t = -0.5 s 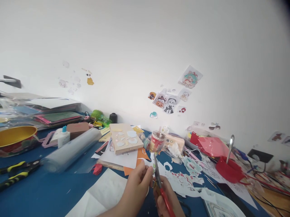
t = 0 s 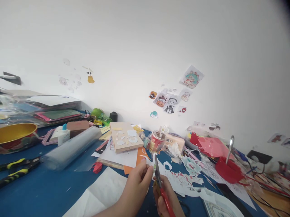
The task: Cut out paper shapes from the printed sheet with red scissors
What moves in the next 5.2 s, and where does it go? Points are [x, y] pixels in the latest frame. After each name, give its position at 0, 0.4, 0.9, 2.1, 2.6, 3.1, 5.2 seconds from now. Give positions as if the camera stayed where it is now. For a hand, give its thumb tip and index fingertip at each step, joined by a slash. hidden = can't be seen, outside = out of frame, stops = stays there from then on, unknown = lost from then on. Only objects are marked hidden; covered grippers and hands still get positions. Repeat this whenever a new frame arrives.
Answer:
small printed paper cutout: [151, 164] [152, 163] [152, 162] [152, 157] [152, 159] [151, 160] [153, 165]
left hand: [154, 166]/[148, 178] [153, 164]/[146, 174] [153, 164]/[145, 173] [152, 160]/[151, 171] [153, 163]/[150, 176] [152, 160]/[146, 173] [156, 162]/[152, 182]

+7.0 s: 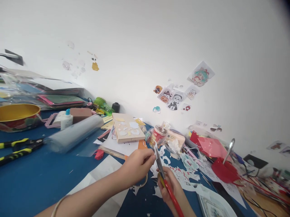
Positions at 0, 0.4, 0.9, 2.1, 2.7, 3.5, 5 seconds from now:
left hand: [155, 155]/[149, 164] [156, 158]/[150, 168] [157, 158]/[152, 168] [159, 158]/[154, 168] [158, 159]/[151, 167] [161, 161]/[157, 169] [153, 153]/[161, 155]
right hand: [163, 173]/[159, 170] [161, 172]/[158, 169] [163, 184]/[156, 169] unknown

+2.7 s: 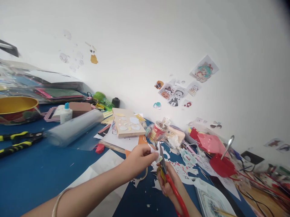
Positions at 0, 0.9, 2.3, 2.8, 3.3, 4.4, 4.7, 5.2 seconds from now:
red-handled scissors: [166, 175] [165, 175] hidden [163, 173] [176, 175] [178, 169] [185, 164] [194, 157]
small printed paper cutout: [157, 155] [157, 155] [154, 152] [150, 146] [151, 151] [155, 156] stops
left hand: [159, 154]/[151, 162] [161, 155]/[157, 163] [153, 147]/[162, 150] [150, 143]/[157, 145] [151, 147]/[158, 150] [154, 152]/[163, 155] [154, 150]/[162, 155] [157, 151]/[159, 161]
right hand: [165, 170]/[157, 164] [164, 176]/[156, 163] unknown

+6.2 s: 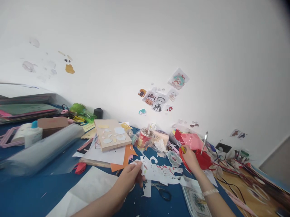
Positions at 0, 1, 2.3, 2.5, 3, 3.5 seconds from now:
red-handled scissors: [182, 153] [154, 175] [155, 168] [156, 170] [149, 178] [155, 181]
small printed paper cutout: [142, 167] [146, 169] [147, 148] [148, 150] [147, 157] [149, 160]
left hand: [146, 159]/[143, 173] [149, 170]/[143, 175] [151, 146]/[147, 158] [150, 150]/[146, 159] [152, 156]/[146, 168] [155, 160]/[147, 170]
right hand: [180, 151]/[181, 147] [145, 177]/[152, 165] [154, 172]/[149, 161] [156, 175]/[147, 164] [148, 182]/[138, 175] [153, 190]/[146, 175]

